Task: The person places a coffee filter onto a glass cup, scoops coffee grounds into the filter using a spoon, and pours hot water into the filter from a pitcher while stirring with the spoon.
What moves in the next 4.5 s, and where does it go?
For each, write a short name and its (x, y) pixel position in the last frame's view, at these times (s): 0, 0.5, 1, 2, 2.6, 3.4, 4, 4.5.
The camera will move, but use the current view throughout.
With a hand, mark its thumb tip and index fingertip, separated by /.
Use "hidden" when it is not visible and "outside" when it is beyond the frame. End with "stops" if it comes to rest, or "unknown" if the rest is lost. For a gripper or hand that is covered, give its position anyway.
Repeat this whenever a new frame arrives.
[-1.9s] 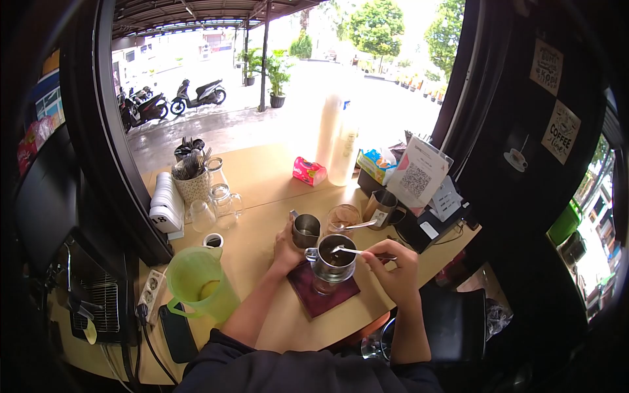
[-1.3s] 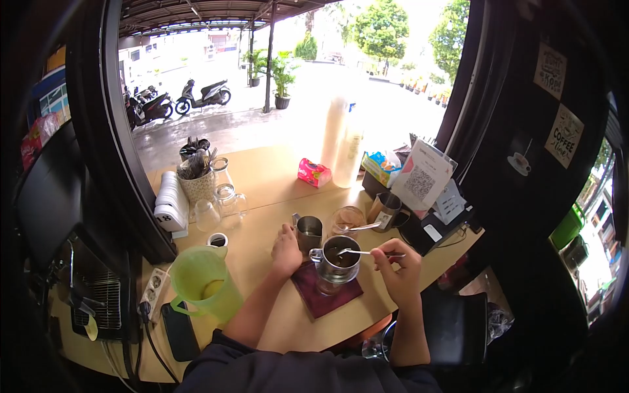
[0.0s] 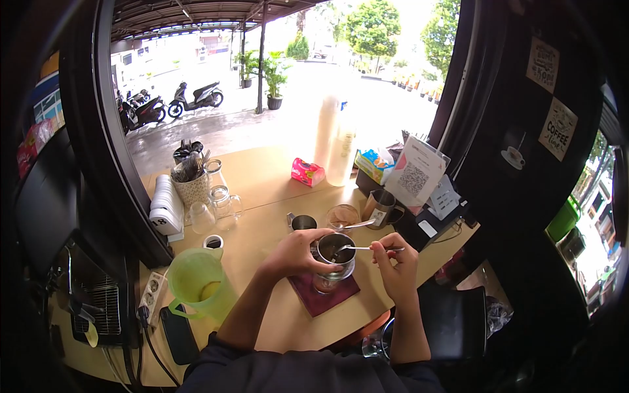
metal stirring spoon: (368, 248) (367, 247) (365, 248) (363, 250) (363, 248) (390, 238) (364, 271) (361, 272)
left hand: (338, 269)/(338, 238) (338, 268)/(337, 238) (337, 268)/(337, 237) (337, 269)/(337, 237) (335, 270)/(337, 236) (298, 210)/(310, 202) (316, 247)/(287, 228) (314, 248)/(293, 224)
right hand: (374, 243)/(375, 248) (372, 243)/(375, 248) (370, 244)/(372, 249) (368, 246)/(370, 251) (369, 244)/(370, 250) (419, 240)/(406, 241) (372, 265)/(371, 268) (376, 264)/(374, 269)

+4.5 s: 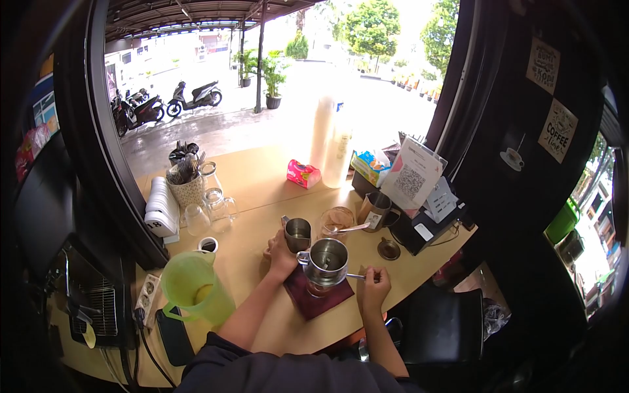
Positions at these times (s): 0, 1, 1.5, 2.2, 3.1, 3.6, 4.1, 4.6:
metal coffee-scooping spoon: (351, 228) (351, 228) (353, 224) (346, 211) (348, 214) (368, 220) (372, 233) (356, 235)
left hand: (309, 251)/(287, 227) (302, 270)/(298, 238) (324, 288)/(314, 246) stops
right hand: (370, 268)/(369, 273) (375, 268)/(377, 271) (354, 225)/(360, 214) (350, 216)/(355, 214) (352, 217)/(355, 220) (378, 229)/(379, 230) (381, 256)/(388, 249) (366, 264)/(362, 256)

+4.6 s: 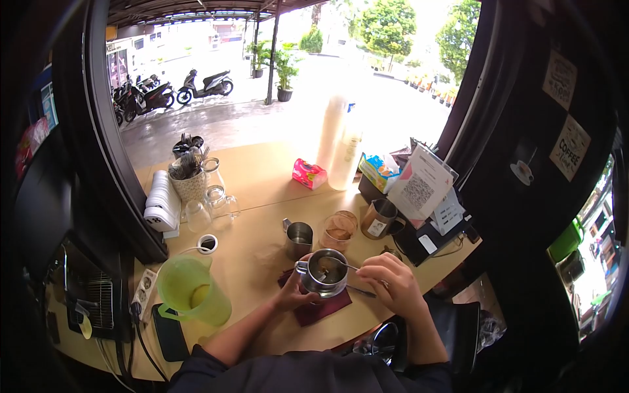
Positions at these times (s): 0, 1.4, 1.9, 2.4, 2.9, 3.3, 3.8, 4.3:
metal coffee-scooping spoon: (357, 268) (373, 233) (354, 228) (355, 227) (362, 228) (368, 231) (377, 253) (360, 266)
right hand: (365, 281)/(363, 273) (384, 225)/(384, 228) (354, 222)/(363, 225) (359, 223)/(367, 226) (365, 229)/(370, 230) (377, 232)/(379, 232) (399, 246)/(396, 246) (375, 269)/(374, 263)

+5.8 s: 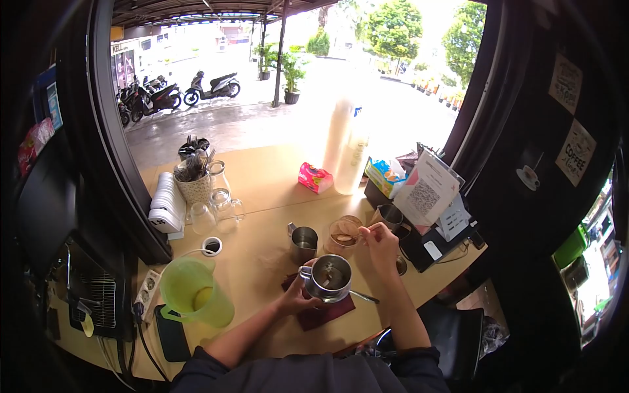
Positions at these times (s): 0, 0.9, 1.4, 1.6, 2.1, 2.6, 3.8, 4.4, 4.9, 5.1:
metal coffee-scooping spoon: (359, 235) (363, 239) (382, 273) (374, 290) (370, 283) (366, 275) (355, 244) stops
left hand: (324, 304)/(317, 260) (322, 303)/(317, 260) (322, 302)/(317, 259) (323, 303)/(317, 260) (321, 303)/(316, 260) (323, 303)/(317, 259) (320, 302)/(317, 260) (291, 265)/(275, 250) (307, 263)/(289, 239) (310, 257)/(292, 232)
right hand: (363, 229)/(367, 233) (368, 243)/(371, 242) (397, 278)/(401, 275) (386, 292)/(392, 291) (383, 281)/(382, 280) (378, 268)/(375, 273) (361, 250)/(366, 241) (363, 302)/(371, 293) (363, 304)/(368, 299) (363, 303)/(368, 298)

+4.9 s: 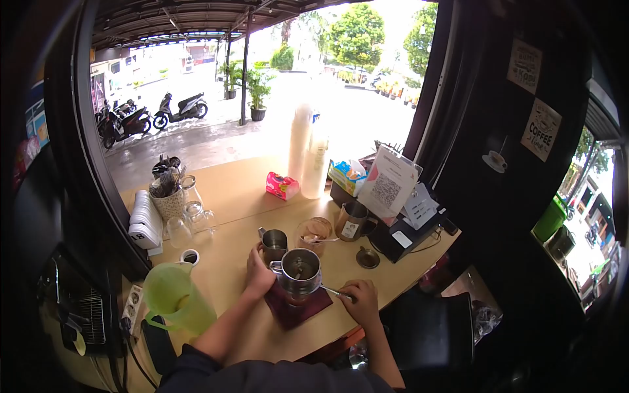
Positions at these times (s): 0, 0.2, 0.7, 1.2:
left hand: (281, 264)/(261, 243) (283, 258)/(263, 236) (281, 256)/(262, 235) (289, 250)/(264, 224)

